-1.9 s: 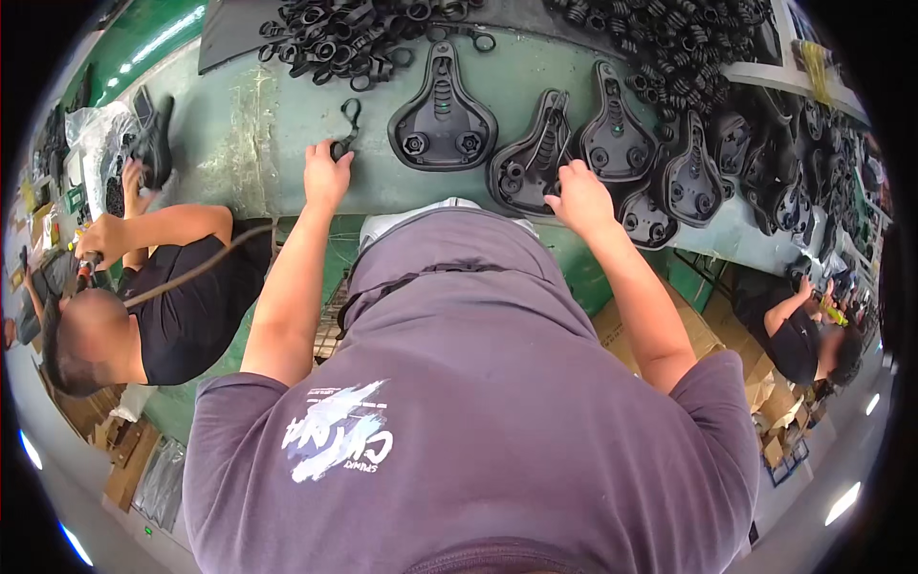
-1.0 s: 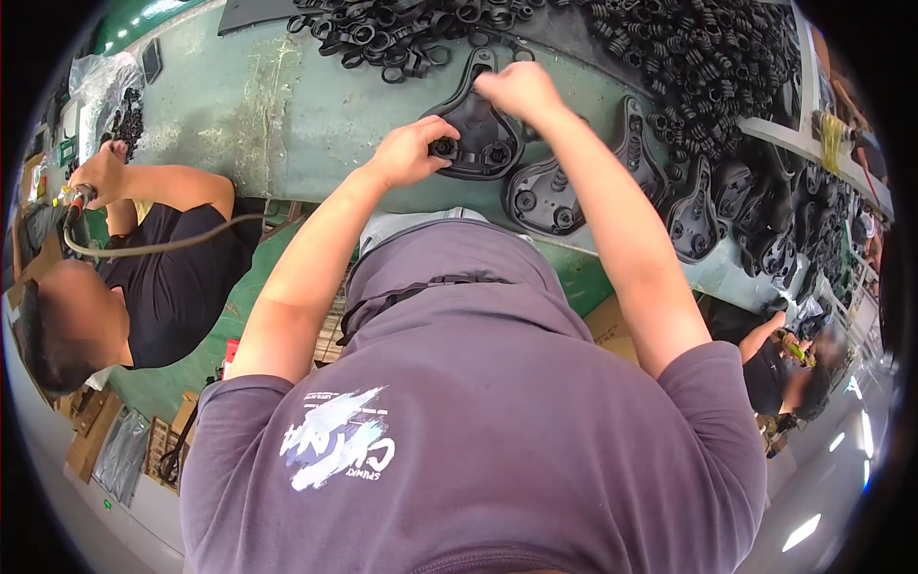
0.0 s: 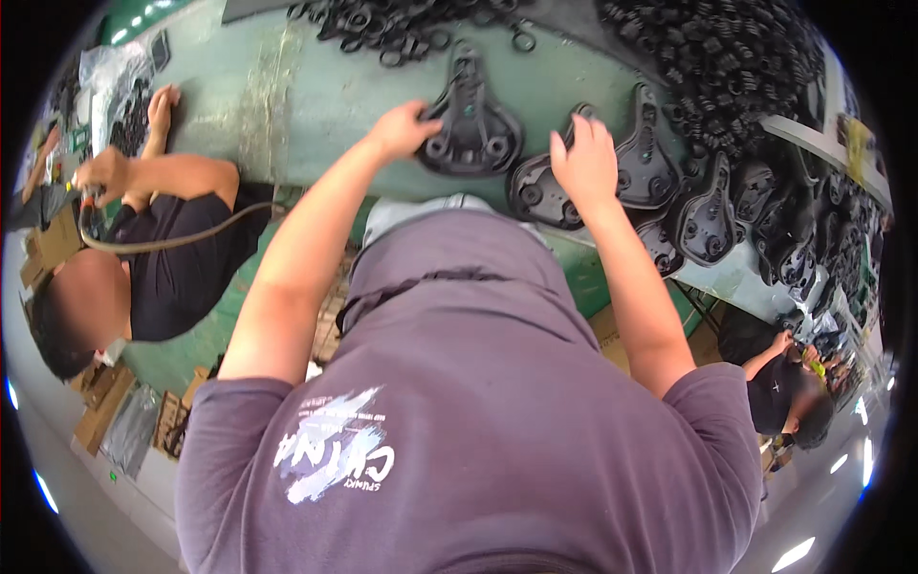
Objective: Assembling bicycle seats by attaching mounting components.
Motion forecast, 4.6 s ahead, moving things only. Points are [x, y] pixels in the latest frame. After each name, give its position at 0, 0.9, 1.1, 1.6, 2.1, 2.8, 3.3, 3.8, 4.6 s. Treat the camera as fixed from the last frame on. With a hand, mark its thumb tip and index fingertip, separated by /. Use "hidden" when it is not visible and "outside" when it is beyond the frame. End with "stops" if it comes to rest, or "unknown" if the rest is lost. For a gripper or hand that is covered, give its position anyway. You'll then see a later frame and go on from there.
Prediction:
black bicycle saddle: [466, 122] [172, 115] stops
black bicycle saddle: [555, 179] [493, 124] [497, 122] [504, 123] [498, 111] stops
black double-ring bracket: hidden hidden hidden hidden hidden [405, 48] [412, 116] [401, 117] [401, 117]
black metal saddle rail: [466, 109] [273, 73] [273, 73] hidden hidden hidden hidden hidden hidden
black metal saddle rail: hidden hidden hidden hidden hidden outside outside [526, 267] [518, 211]
black coil spring: hidden [600, 26] [600, 37] [517, 103] [460, 133] [466, 148] [466, 148] hidden hidden
black coil spring: hidden [627, 23] [626, 39] [544, 78] [518, 147] stops
left hand: [441, 123]/[431, 116] [462, 100]/[449, 83] [475, 92]/[467, 85] [511, 94]/[522, 88] [457, 155]/[463, 143] [417, 40]/[413, 40] [397, 125]/[384, 112] [506, 233]/[476, 245] [477, 186]/[470, 203]
right hand: [553, 135]/[577, 115] [589, 33]/[606, 23] [588, 41]/[610, 33] [523, 123]/[536, 88] [510, 168]/[503, 144] outside outside [556, 276]/[560, 227] [609, 173]/[610, 102]

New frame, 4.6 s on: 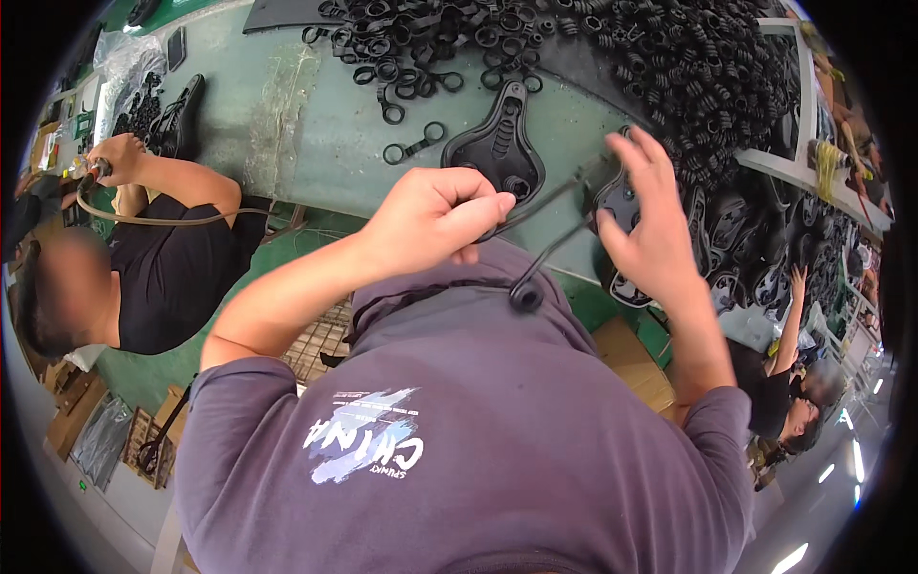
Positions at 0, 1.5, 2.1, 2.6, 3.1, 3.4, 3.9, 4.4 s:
black bicycle saddle: [495, 151] [512, 141] [509, 168] [195, 105] stops
black bicycle saddle: [617, 204] [617, 204] [635, 202] [514, 166] [514, 166] [506, 159] [497, 164] [505, 162]
black metal saddle rail: [549, 230] [595, 112] [610, 178] [519, 29] [519, 29] [519, 29] hidden hidden
black coil spring: hidden hidden hidden hidden [593, 140] [480, 173] [469, 179] [478, 186]
black coil spring: hidden hidden hidden hidden [600, 149] [516, 191] [527, 194] [527, 194]
left hand: [500, 210]/[491, 226] [494, 151]/[473, 113] [462, 166]/[453, 154] [301, 171]/[305, 168] [524, 151]/[531, 120] [478, 189]/[488, 163] [470, 209]/[478, 188] [502, 85]/[491, 60]
right hand: [610, 205]/[617, 143] [485, 148]/[524, 114] [611, 163]/[621, 155] [637, 147]/[662, 149] [584, 150]/[597, 136] [509, 199]/[509, 183] [581, 156]/[599, 141] [716, 160]/[738, 163]

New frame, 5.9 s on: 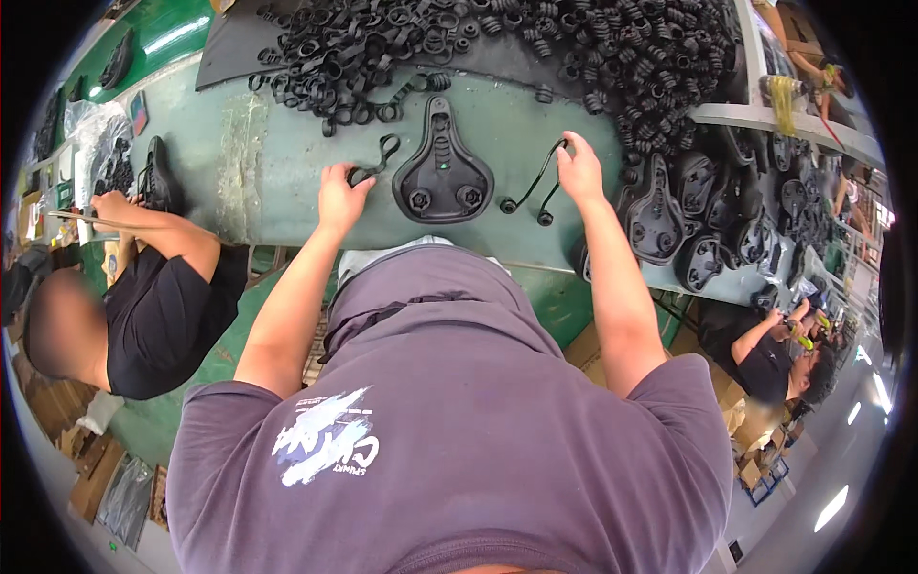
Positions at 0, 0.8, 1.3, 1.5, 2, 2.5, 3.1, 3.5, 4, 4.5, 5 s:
black bicycle saddle: [442, 172] [442, 176] [433, 156] [437, 138] [440, 190] [156, 186] stops
black bicycle saddle: [653, 215] [653, 215] [653, 215] [653, 215] [653, 215] [628, 220] [456, 168] [450, 173] stops
black bicycle saddle: [609, 250] [609, 250] [609, 250] [609, 250] [609, 250] [609, 250] [575, 232] [545, 206] stops
black double-ring bracket: [374, 161] [419, 200] hidden hidden hidden hidden hidden hidden hidden hidden hidden
black metal saddle rail: [541, 184] [476, 138] [432, 138] [435, 121] [434, 181] [267, 171] [267, 171] [267, 171] hidden hidden hidden
black coil spring: hidden [533, 123] [533, 123] [533, 123] [533, 123] [533, 123] [533, 123] [533, 123] [436, 155] [414, 195] [420, 198]
black coil spring: hidden [556, 116] [556, 116] [556, 116] [556, 116] [556, 116] [556, 116] [528, 131] [482, 158] [472, 194] [470, 201]
left hand: [368, 182]/[350, 167] [423, 215]/[424, 188] [433, 157]/[401, 145] [430, 143]/[412, 140] [399, 199]/[391, 185] [256, 229]/[268, 229] [424, 164]/[410, 140] [413, 149]/[395, 135] [445, 167]/[439, 140] [423, 214]/[428, 191] [418, 131]/[399, 124]
right hand: [555, 146]/[565, 132] [459, 117]/[465, 138] [425, 163]/[449, 129] [428, 149]/[451, 118] [502, 222]/[513, 203] [644, 207]/[651, 215] [592, 223]/[612, 229] [535, 137]/[548, 111] [482, 163]/[475, 140] [465, 206]/[462, 191] outside

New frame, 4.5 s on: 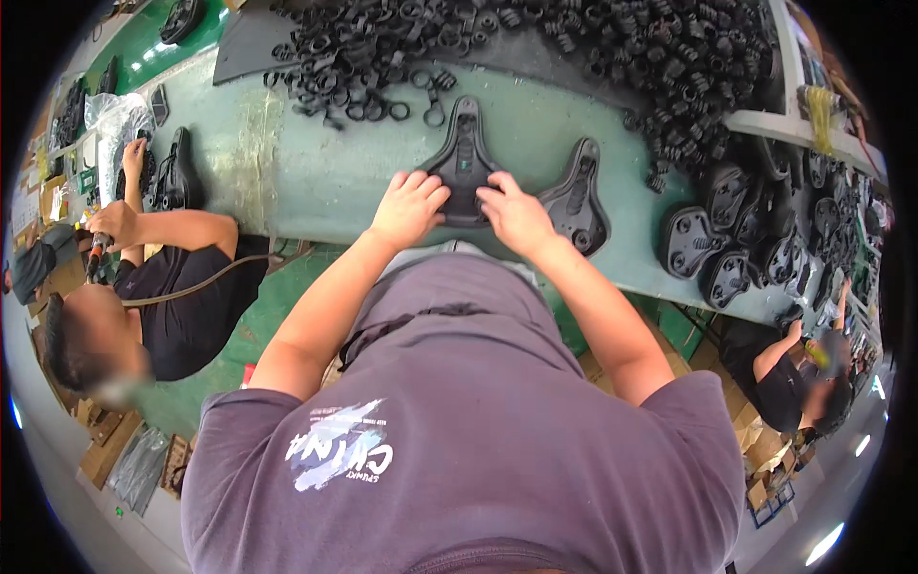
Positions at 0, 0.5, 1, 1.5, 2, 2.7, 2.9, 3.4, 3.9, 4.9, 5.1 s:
black bicycle saddle: [462, 169] [461, 173] [461, 173] [461, 173] [461, 173] [464, 175] [462, 178] [456, 163] [468, 182] [178, 180] [178, 180]
black double-ring bracket: hidden [421, 104] [387, 184] [389, 191] [394, 170] [439, 199] [434, 202] hidden hidden hidden hidden
black metal saddle rail: hidden outside outside [516, 34] [541, 23] [558, 195] [510, 178] [448, 147] [470, 172] [293, 150] [293, 150]
black coil spring: hidden hidden hidden hidden hidden hidden hidden hidden hidden [648, 192] [596, 189]
left hand: [438, 215]/[443, 192] [440, 127]/[419, 119] [379, 202]/[383, 196] [368, 186]/[388, 159] [376, 192]/[374, 167] [436, 219]/[442, 191] [434, 219]/[440, 189] [454, 175]/[426, 144] [440, 164]/[429, 163] [277, 231]/[279, 229] [378, 156]/[372, 142]
right hand: [481, 209]/[480, 194] outside outside [550, 64]/[552, 59] [562, 59]/[565, 56] [567, 202]/[576, 173] [514, 160]/[526, 156] [446, 161]/[484, 128] [522, 164]/[543, 143] [650, 180]/[643, 188] [590, 190]/[597, 188]

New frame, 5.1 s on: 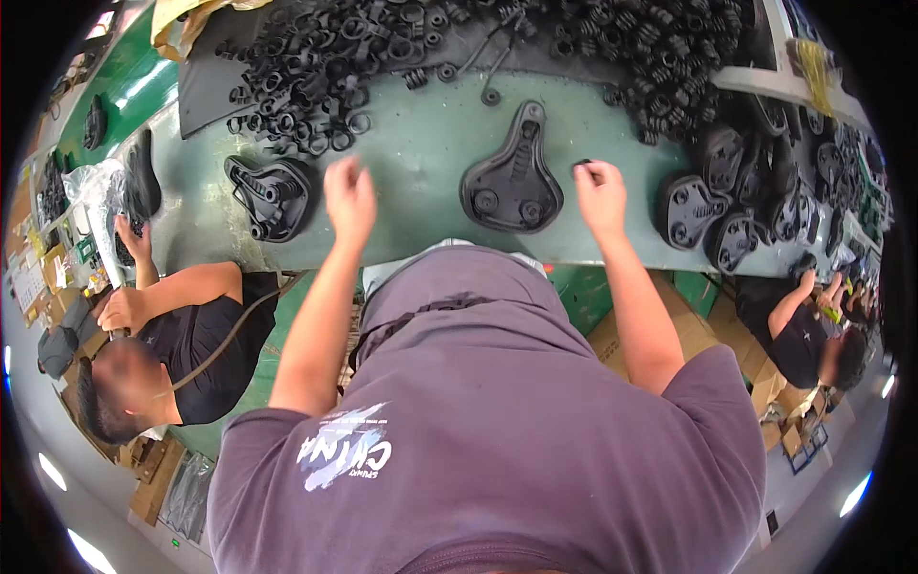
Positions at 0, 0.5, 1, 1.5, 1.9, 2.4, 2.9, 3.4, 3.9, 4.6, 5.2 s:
black bicycle saddle: [514, 179] [509, 175] [475, 179] [462, 177] [462, 177] [459, 176] [459, 176] [459, 176] [459, 176] [449, 180] [458, 200]
black double-ring bracket: hidden hidden hidden hidden hidden [393, 40] [384, 201] [388, 217] [398, 194] hidden hidden
black metal saddle rail: [488, 55] [488, 55] [488, 55] [488, 55] [473, 52] [561, 178] [554, 177] [550, 170] [550, 201] [445, 168] [454, 193]
black coil spring: [582, 168] [534, 214] [486, 212] [486, 212] [486, 212] [486, 212] [486, 212] [486, 212] [486, 212] hidden hidden
black coil spring: [415, 79] [415, 79] [415, 79] [418, 172] [429, 203] [431, 205] [431, 205] [431, 205] [431, 205] hidden hidden
left hand: [355, 178]/[346, 166] [409, 114]/[401, 97] [430, 133]/[429, 103] [415, 177]/[411, 164] [431, 202]/[422, 187] [409, 44]/[387, 70] [377, 231]/[366, 225] [375, 213]/[386, 197] [378, 215]/[370, 193] [452, 195]/[428, 164] [436, 193]/[423, 190]
right hand: [577, 169]/[584, 165] [527, 229]/[532, 205] [508, 188]/[516, 164] [499, 125]/[505, 119] [485, 39]/[497, 50] [559, 167]/[576, 152] [564, 227]/[571, 215] [543, 180]/[577, 149] [548, 167]/[544, 174] [446, 163]/[479, 129] [518, 190]/[527, 176]

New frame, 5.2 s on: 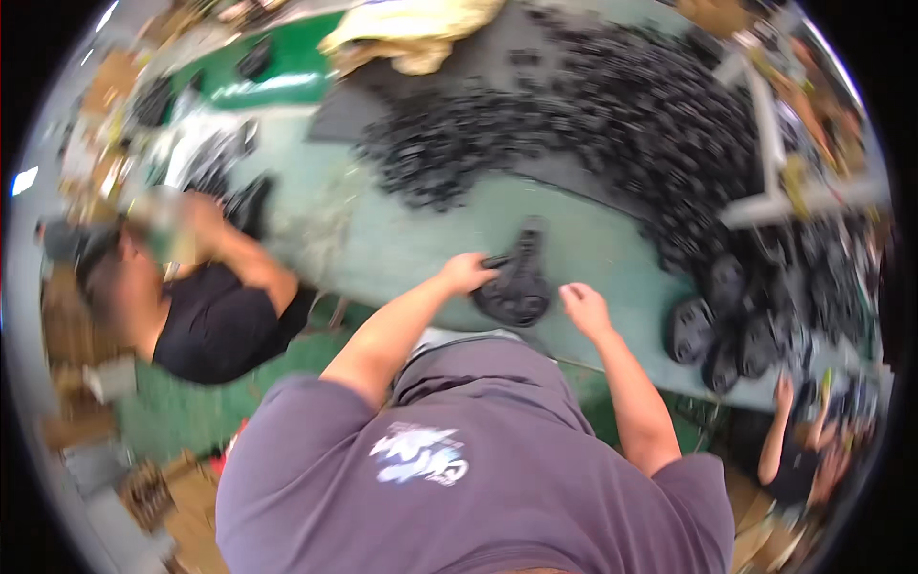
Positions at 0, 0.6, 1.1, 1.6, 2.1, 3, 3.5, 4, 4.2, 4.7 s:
black bicycle saddle: [515, 281] [372, 223] hidden hidden hidden hidden hidden hidden hidden hidden
black metal saddle rail: [518, 270] [366, 218] hidden hidden hidden hidden hidden hidden hidden hidden
left hand: [495, 277]/[483, 275] [465, 243]/[467, 236] [483, 438]/[484, 436] [501, 500]/[502, 496] [560, 527]/[560, 537] [628, 525]/[622, 538] outside [487, 559]/[498, 552] [483, 566]/[497, 563] outside
right hand: [560, 292]/[568, 286] [580, 373]/[586, 365] [488, 461]/[491, 453] [484, 530]/[495, 523] [530, 538]/[537, 532] [595, 540]/[596, 539] [551, 555]/[552, 553] [482, 565]/[483, 564] [474, 567]/[474, 567] outside

